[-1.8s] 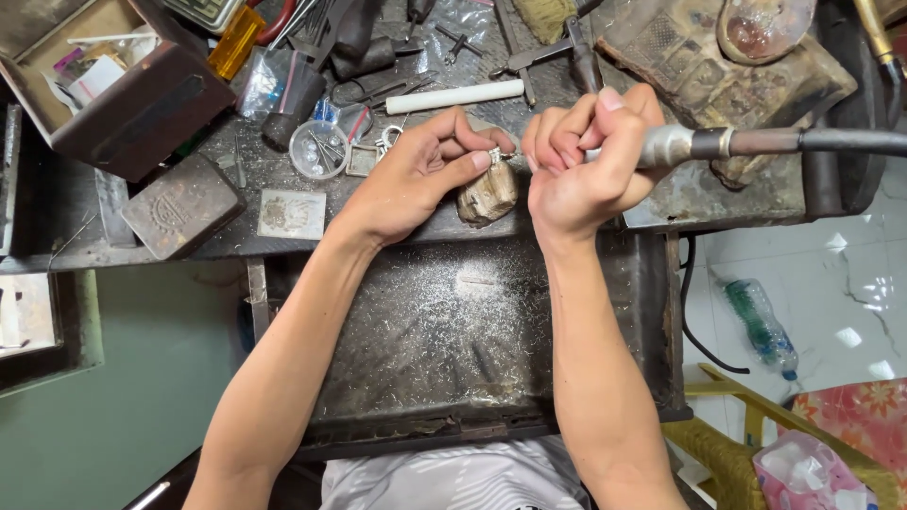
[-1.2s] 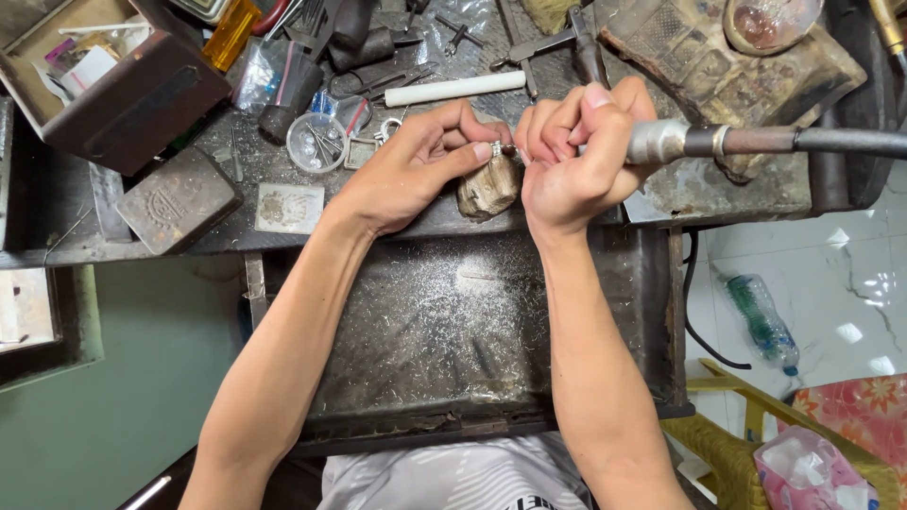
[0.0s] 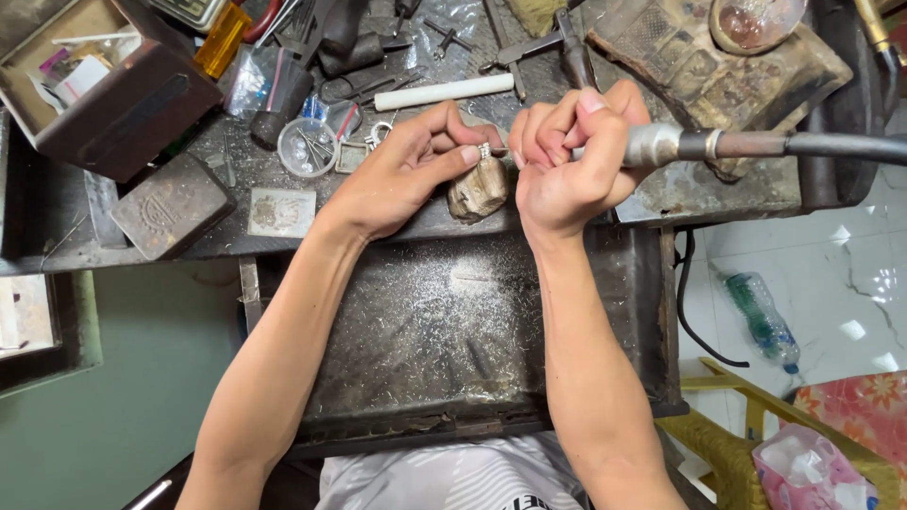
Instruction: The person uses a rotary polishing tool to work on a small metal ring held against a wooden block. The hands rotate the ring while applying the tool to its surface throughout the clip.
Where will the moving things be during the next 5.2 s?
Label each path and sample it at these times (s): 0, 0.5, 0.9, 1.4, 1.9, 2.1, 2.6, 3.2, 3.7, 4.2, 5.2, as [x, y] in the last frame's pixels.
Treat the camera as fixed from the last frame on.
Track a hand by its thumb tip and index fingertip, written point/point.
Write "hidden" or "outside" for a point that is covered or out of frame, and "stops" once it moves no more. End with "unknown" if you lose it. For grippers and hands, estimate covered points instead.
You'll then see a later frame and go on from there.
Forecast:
rotary tool handpiece with flexible shaft: [649, 144] [636, 149] [635, 150] [636, 141] [635, 129] [637, 129] [647, 146] [636, 150] [650, 155] [670, 89] [678, 124]
left hand: [477, 155]/[467, 155] [479, 153]/[468, 155] [478, 155]/[472, 155] [480, 154]/[469, 155] [478, 154]/[470, 158] [478, 152]/[472, 156] [479, 155]/[474, 149] [478, 154]/[473, 156] [476, 153]/[470, 152] [474, 155]/[469, 148] [477, 154]/[484, 144]
right hand: [581, 108]/[589, 138] [570, 109]/[576, 143] [566, 111]/[577, 145] [567, 103]/[575, 137] [564, 97]/[576, 131] [567, 97]/[577, 131] [578, 110]/[586, 141] [566, 112]/[573, 146] [581, 115]/[586, 147] [619, 42]/[611, 79] [620, 75]/[608, 124]

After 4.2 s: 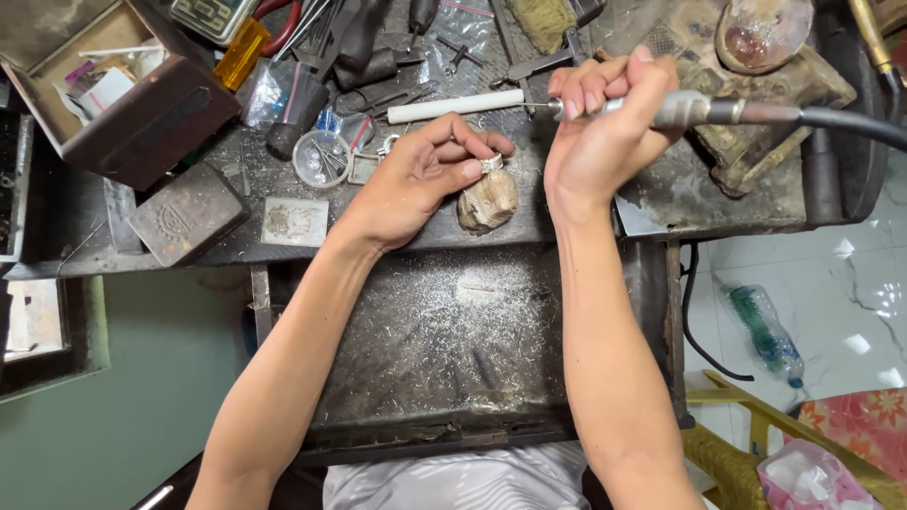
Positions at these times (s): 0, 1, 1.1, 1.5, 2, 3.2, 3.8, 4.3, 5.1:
rotary tool handpiece with flexible shaft: [679, 109] [686, 144] [675, 153] [668, 158] [667, 160] stops
right hand: [629, 63]/[620, 99] [630, 95]/[617, 142] [625, 96]/[609, 149] [612, 105]/[605, 154] [610, 113]/[605, 155] [592, 113]/[592, 156] stops

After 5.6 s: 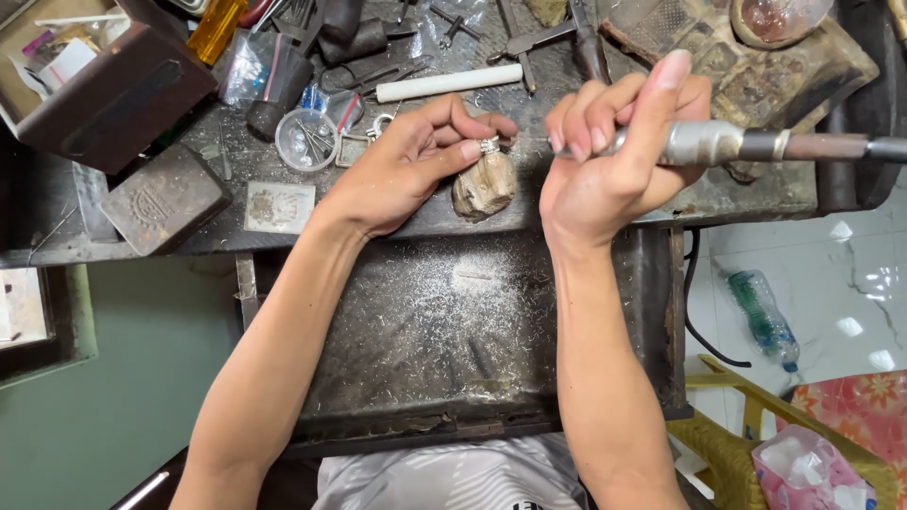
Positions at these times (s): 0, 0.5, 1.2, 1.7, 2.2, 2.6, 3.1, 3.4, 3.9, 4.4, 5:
rotary tool handpiece with flexible shaft: [701, 143] [672, 145] [660, 133] [662, 135] [665, 136] [706, 79] [660, 66] [660, 54] [679, 130] [666, 133] [663, 137]
right hand: [677, 68]/[638, 117] [622, 82]/[607, 134] [593, 80]/[596, 128] [594, 83]/[597, 127] [596, 86]/[599, 130] [648, 20]/[632, 64] [613, 15]/[603, 58] [614, 3]/[605, 45] [616, 82]/[613, 127] [600, 72]/[595, 130] [596, 88]/[595, 133]

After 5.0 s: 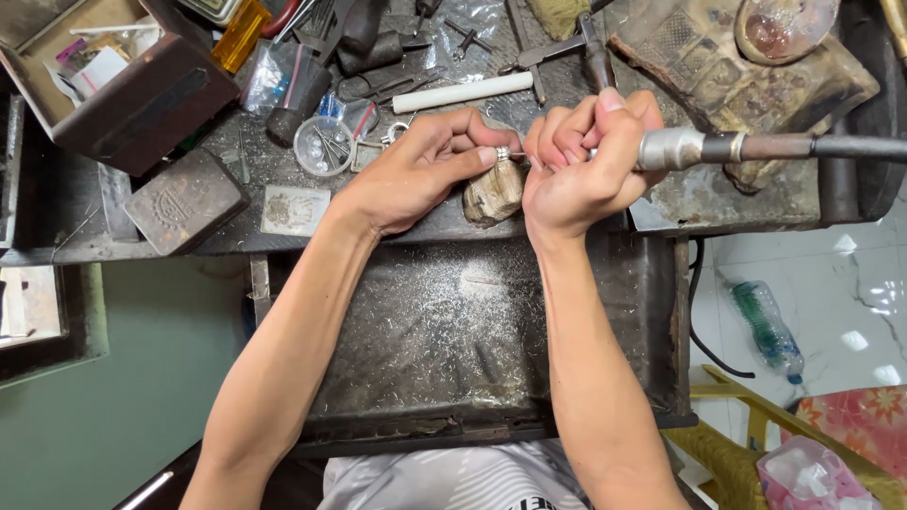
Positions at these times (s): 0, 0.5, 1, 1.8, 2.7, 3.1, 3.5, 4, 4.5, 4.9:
rotary tool handpiece with flexible shaft: [670, 149] [670, 148] [678, 159] [696, 157] [689, 79] [687, 137] [684, 134] [678, 138] [661, 128] [666, 126]
right hand: [606, 101]/[604, 144] [604, 100]/[601, 144] [616, 106]/[610, 148] [639, 105]/[628, 147] [634, 36]/[627, 76] [623, 93]/[618, 134] [622, 79]/[614, 132] [619, 85]/[610, 136] [597, 78]/[592, 131] [602, 79]/[598, 132]

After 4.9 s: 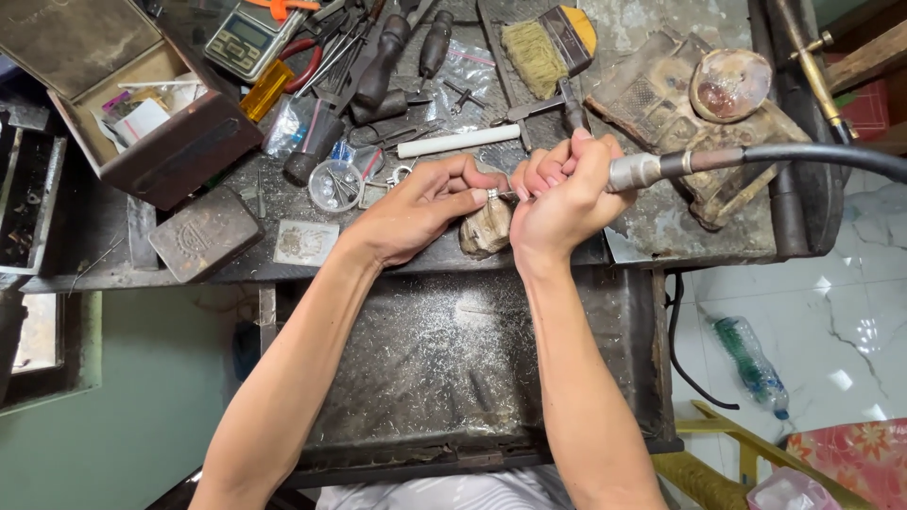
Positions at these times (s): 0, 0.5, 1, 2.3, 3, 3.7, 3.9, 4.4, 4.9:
rotary tool handpiece with flexible shaft: [633, 171] [634, 180] [651, 188] [644, 183] [644, 182] [641, 173] stops
right hand: [578, 132]/[576, 176] [579, 139]/[578, 181] [601, 139]/[593, 182] [596, 137]/[590, 178] [595, 135]/[588, 177] [587, 131]/[580, 174] stops

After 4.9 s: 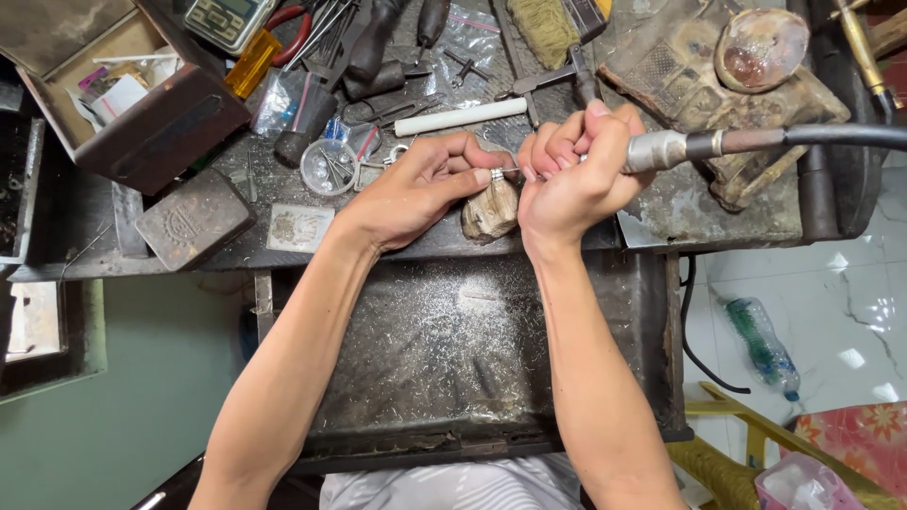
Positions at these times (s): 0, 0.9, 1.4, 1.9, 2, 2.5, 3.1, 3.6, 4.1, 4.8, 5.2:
rotary tool handpiece with flexible shaft: [655, 150] [654, 150] [655, 153] [678, 110] [663, 101] [644, 96] [668, 151] [650, 149] [640, 132] stops
right hand: [594, 106]/[590, 152] [592, 106]/[589, 151] [593, 107]/[589, 153] [625, 59]/[616, 102] [617, 50]/[611, 90] [608, 48]/[601, 85] [612, 98]/[601, 151] [588, 100]/[584, 149] [571, 96]/[575, 146] [574, 101]/[582, 143] [576, 105]/[585, 145]

